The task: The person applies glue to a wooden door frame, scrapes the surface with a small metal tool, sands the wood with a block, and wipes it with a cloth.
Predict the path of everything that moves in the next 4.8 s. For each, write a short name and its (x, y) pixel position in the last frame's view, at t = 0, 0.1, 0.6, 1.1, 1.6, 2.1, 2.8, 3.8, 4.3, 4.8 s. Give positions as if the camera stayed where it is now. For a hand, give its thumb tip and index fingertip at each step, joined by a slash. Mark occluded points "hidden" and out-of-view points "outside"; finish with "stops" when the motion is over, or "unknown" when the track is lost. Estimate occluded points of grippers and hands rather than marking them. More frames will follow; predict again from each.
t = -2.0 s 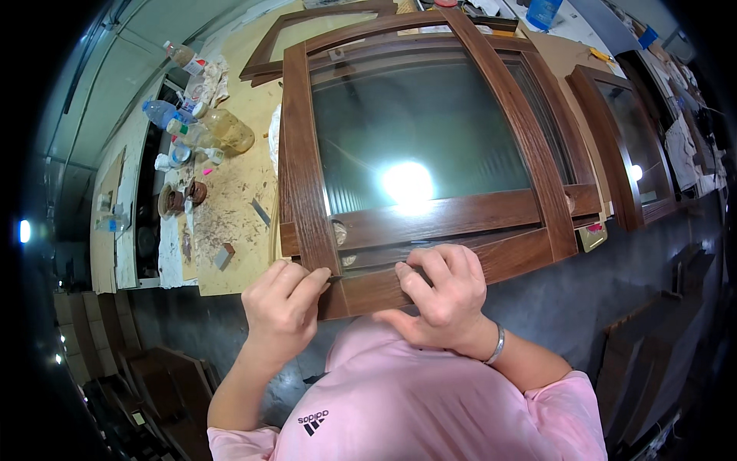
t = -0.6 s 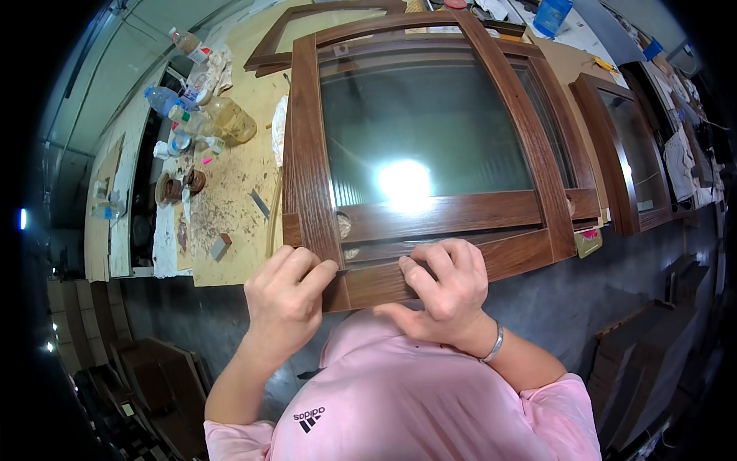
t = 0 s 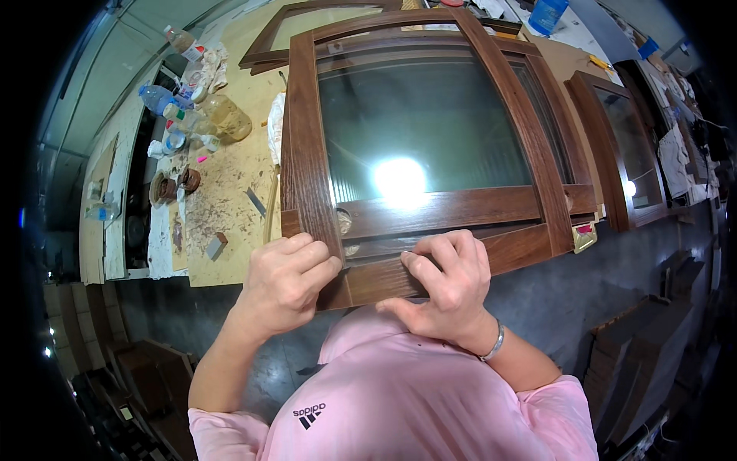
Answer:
left hand: (318, 279)/(331, 268) (319, 279)/(332, 268) (321, 268)/(335, 256) (313, 260)/(328, 248) (315, 268)/(329, 259) (315, 271)/(327, 262) (318, 266)/(327, 256) (317, 277)/(326, 265) (318, 281)/(326, 268) (320, 285)/(324, 273)
right hand: (385, 302)/(408, 259) (386, 302)/(409, 260) (382, 302)/(408, 258) (375, 298)/(405, 255) (372, 298)/(407, 256) (371, 300)/(408, 257) (372, 299)/(407, 256) (378, 294)/(406, 255) (371, 297)/(408, 256) (371, 298)/(407, 255)

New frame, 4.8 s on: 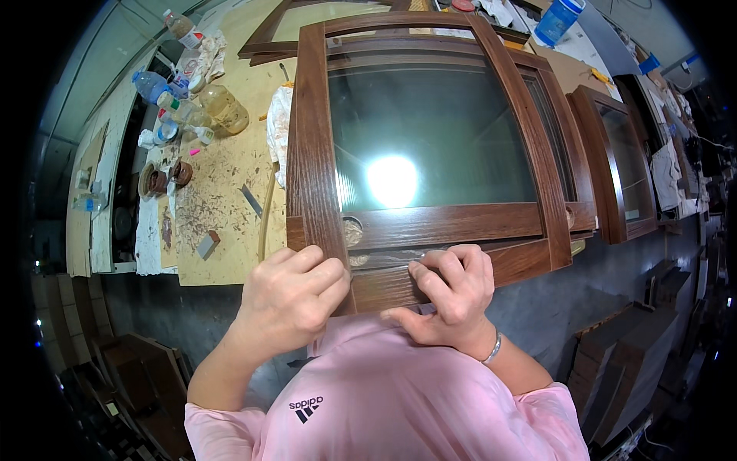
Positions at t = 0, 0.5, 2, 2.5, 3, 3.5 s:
left hand: (328, 296)/(333, 284) (326, 282)/(334, 272) (324, 278)/(333, 269) (326, 282)/(338, 268) (330, 291)/(336, 269) (331, 292)/(335, 271)
right hand: (380, 309)/(417, 267) (380, 310)/(417, 267) (387, 306)/(414, 269) (380, 310)/(412, 269) (373, 311)/(404, 272) (380, 311)/(404, 274)

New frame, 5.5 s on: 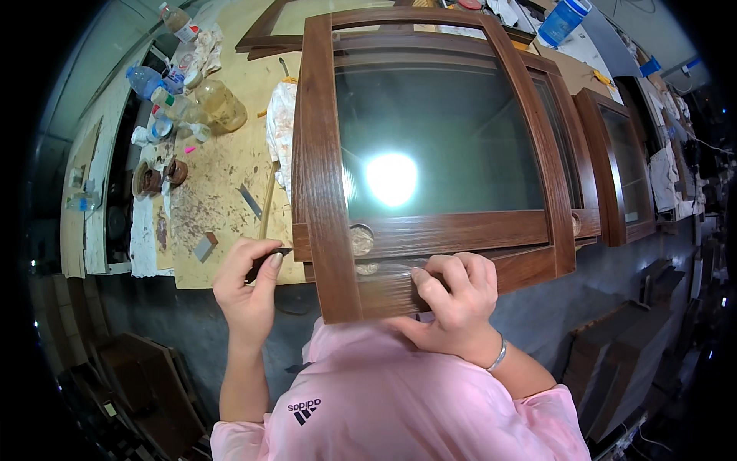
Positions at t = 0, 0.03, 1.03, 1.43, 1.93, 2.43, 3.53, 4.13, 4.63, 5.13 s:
brown wooden door frame: (435, 150) (433, 150) (396, 112) (384, 104) (387, 105) (383, 104) (379, 104) (374, 106) (393, 110) (412, 115)
small black metal blade: (267, 260) (263, 260) (234, 164) stops
gray rectangular scraper with brown-stained edge: (205, 247) (205, 247) (205, 247) (205, 247) (205, 247) (205, 247) (160, 227) (161, 224) (174, 243) (251, 239)
left hand: (275, 255)/(276, 245) (271, 254)/(271, 245) (228, 185)/(230, 175) (219, 220)/(220, 217) (183, 209)/(182, 205) (205, 236)/(198, 225) (164, 230)/(156, 216) (156, 220)/(168, 214) (184, 242)/(185, 221) (275, 248)/(256, 226)
right hand: (391, 315)/(417, 281) (392, 315)/(417, 280) (347, 295)/(396, 253) (331, 277)/(383, 241) (338, 272)/(382, 234) (347, 270)/(390, 233) (354, 267)/(399, 228) (342, 263)/(384, 229) (335, 269)/(367, 232) (383, 287)/(391, 241)

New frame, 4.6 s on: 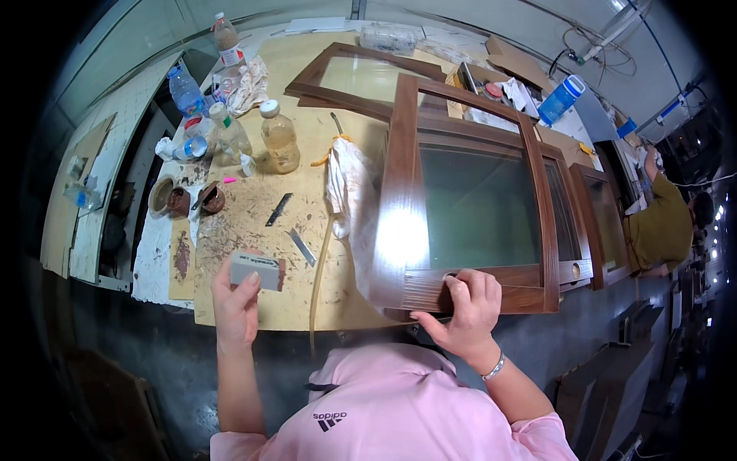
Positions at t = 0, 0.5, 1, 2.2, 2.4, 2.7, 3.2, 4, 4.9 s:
gray rectangular scraper with brown-stained edge: (257, 272) (429, 270) (459, 260) (465, 261) (461, 258) (460, 257) (463, 255) (459, 248) (220, 301)
left hand: (254, 274)/(252, 251) (384, 288)/(378, 267) (395, 283)/(395, 262) (385, 282)/(411, 261) (382, 283)/(407, 264) (380, 285)/(408, 263) (383, 284)/(409, 261) (383, 277)/(403, 249) (219, 302)/(215, 292)
right hand: (415, 311)/(447, 280) (456, 323)/(466, 286) (456, 327)/(465, 289) (454, 328)/(464, 289) (454, 327)/(464, 288) (455, 325)/(466, 295) (456, 325)/(467, 294) (457, 324)/(468, 293) (480, 277)/(488, 276)

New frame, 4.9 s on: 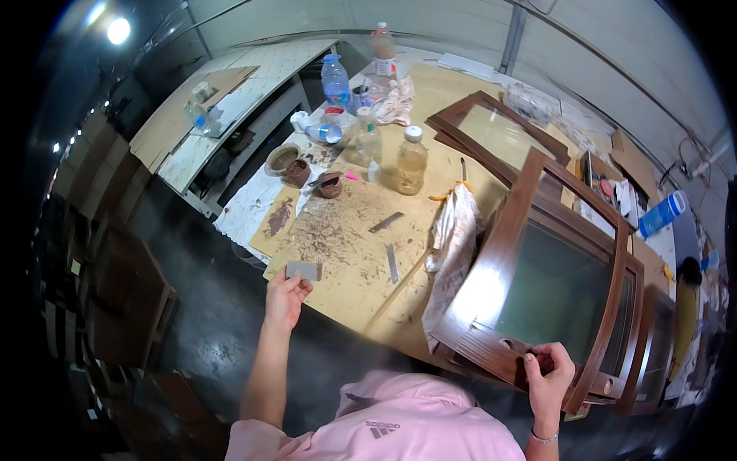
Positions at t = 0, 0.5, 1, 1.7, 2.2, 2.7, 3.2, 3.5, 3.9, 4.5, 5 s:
brown wooden door frame: (555, 277) (567, 276) (567, 275) (567, 273) (554, 273) (553, 267) (555, 257) stops
gray rectangular scraper with brown-stained edge: (304, 271) (287, 208) (282, 210) (270, 219) (270, 247) (299, 224) (351, 246) (346, 266) (346, 279) (338, 280) (340, 285)
left hand: (299, 271)/(300, 262) (284, 214)/(280, 203) (282, 214)/(278, 203) (272, 220)/(270, 216) (266, 252)/(265, 247) (295, 232)/(296, 226) (338, 250)/(342, 242) (320, 198)/(322, 185) (286, 172)/(290, 171) (291, 169)/(290, 169) (297, 167)/(297, 170)
right hand: (530, 355)/(537, 357) (547, 355)/(553, 363) (554, 351)/(557, 363) (550, 350)/(555, 360) (535, 357)/(544, 361) (546, 358)/(544, 366) (339, 261)/(347, 250) (342, 279)/(343, 270) (342, 292)/(341, 285) (334, 294)/(335, 285) (335, 298)/(337, 289)

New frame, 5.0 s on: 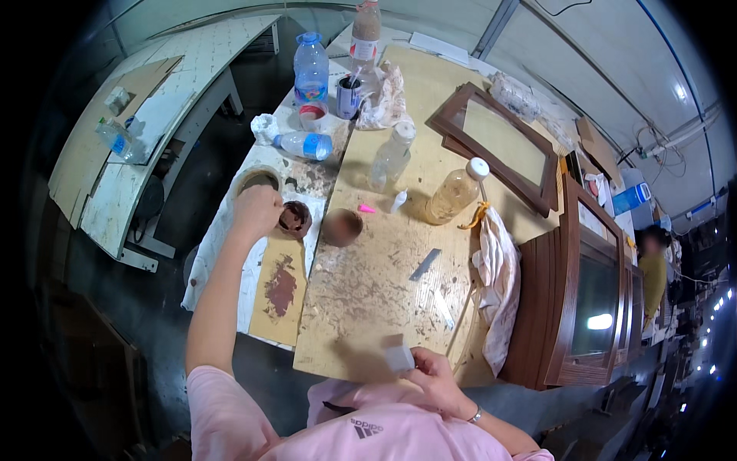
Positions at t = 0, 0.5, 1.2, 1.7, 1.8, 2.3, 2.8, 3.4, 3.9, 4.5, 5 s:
gray rectangular scraper with brown-stained edge: (398, 354) (395, 356) (368, 307) (359, 319) (361, 320) (362, 328) (365, 333) (363, 347) (363, 359) (375, 365) (439, 371)
narrow metal putty spatula: hidden hidden (286, 218) (288, 221) (288, 220) (282, 216) (267, 241) (267, 295) (267, 298) (267, 323) (285, 327)
left hand: (274, 203)/(273, 207) (278, 206)/(277, 207) (269, 208)/(268, 209) (278, 209)/(277, 209) (274, 209)/(274, 209) (262, 211)/(262, 214) (247, 237)/(247, 242) (246, 291)/(244, 296) (245, 302)/(242, 303) (271, 324)/(268, 318) (431, 386)/(421, 359)
right hand: (402, 371)/(395, 359) (404, 373)/(393, 362) (374, 329)/(370, 315) (368, 338)/(364, 325) (369, 339)/(365, 327) (369, 346)/(364, 334) (374, 351)/(368, 341) (373, 364)/(366, 354) (374, 376)/(365, 366) (384, 384)/(371, 368) (438, 392)/(424, 378)

